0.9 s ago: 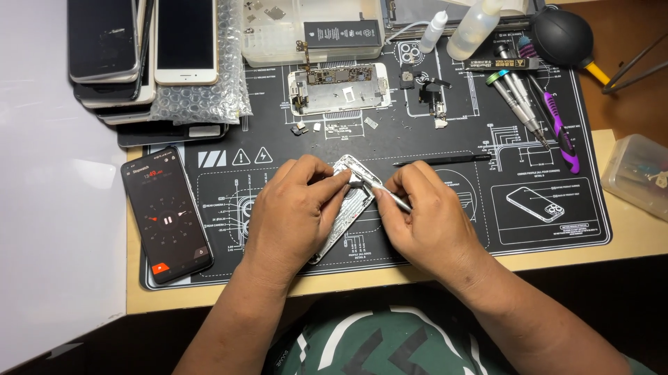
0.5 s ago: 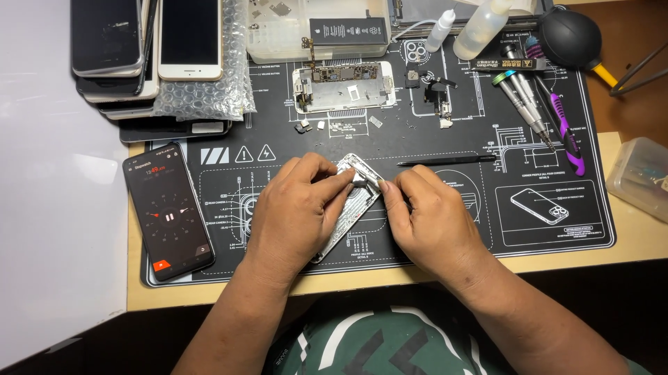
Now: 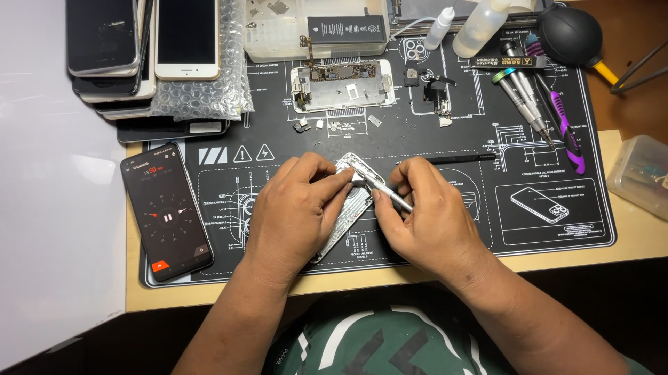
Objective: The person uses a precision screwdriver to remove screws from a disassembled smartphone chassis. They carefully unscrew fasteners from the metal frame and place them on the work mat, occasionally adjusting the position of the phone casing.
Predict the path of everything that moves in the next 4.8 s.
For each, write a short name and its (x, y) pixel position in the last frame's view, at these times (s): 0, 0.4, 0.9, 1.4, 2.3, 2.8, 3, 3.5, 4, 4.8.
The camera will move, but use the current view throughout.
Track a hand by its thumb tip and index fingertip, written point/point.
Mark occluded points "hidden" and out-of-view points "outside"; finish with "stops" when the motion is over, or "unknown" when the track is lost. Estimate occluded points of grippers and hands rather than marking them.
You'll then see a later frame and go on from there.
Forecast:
silver precision screwdriver with red cap: (395, 197) (395, 195) (395, 198) (398, 198) (420, 170) (421, 171) (422, 170) (430, 158) (495, 120) hidden
left hand: (345, 187)/(353, 177) (345, 185)/(353, 177) (345, 185)/(352, 177) (346, 185)/(352, 176) (353, 190)/(355, 185) (358, 194)/(359, 188) (359, 194)/(359, 190) (343, 184)/(338, 168) (335, 179)/(329, 186) (328, 171)/(324, 169)
right hand: (381, 192)/(393, 184) (386, 184)/(392, 194) (382, 189)/(391, 189) (383, 187)/(391, 189) (421, 177)/(417, 163) (422, 175)/(420, 162) (424, 174)/(421, 161) (434, 167)/(428, 152) (502, 131)/(502, 119) (436, 115)/(453, 112)

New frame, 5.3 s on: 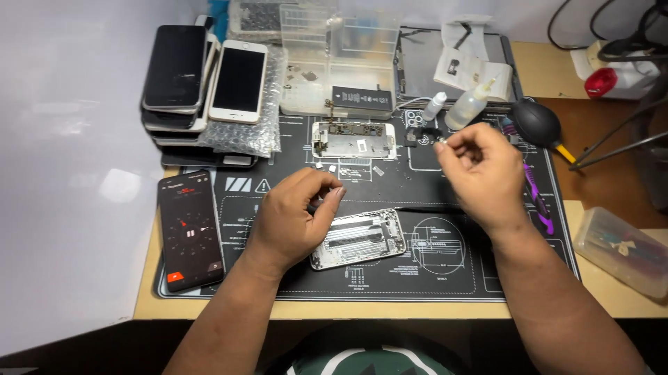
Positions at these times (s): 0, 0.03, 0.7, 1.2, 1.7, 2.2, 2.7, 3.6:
black flex cable assembly: (443, 140) (441, 140) (362, 198) (362, 205) (365, 205) (361, 209) (357, 192) (360, 213)
left hand: (343, 192)/(345, 194) (342, 191)/(344, 194) (352, 196)/(351, 194) (352, 206)/(353, 205) (352, 209)/(354, 207) (356, 204)/(357, 204) (349, 195)/(347, 193) (349, 219)/(352, 169)
right hand: (440, 153)/(446, 150) (439, 152)/(443, 151) (384, 192)/(378, 178) (376, 206)/(373, 204) (376, 201)/(371, 196) (379, 203)/(378, 205) (397, 326)/(404, 318) (376, 211)/(372, 192)

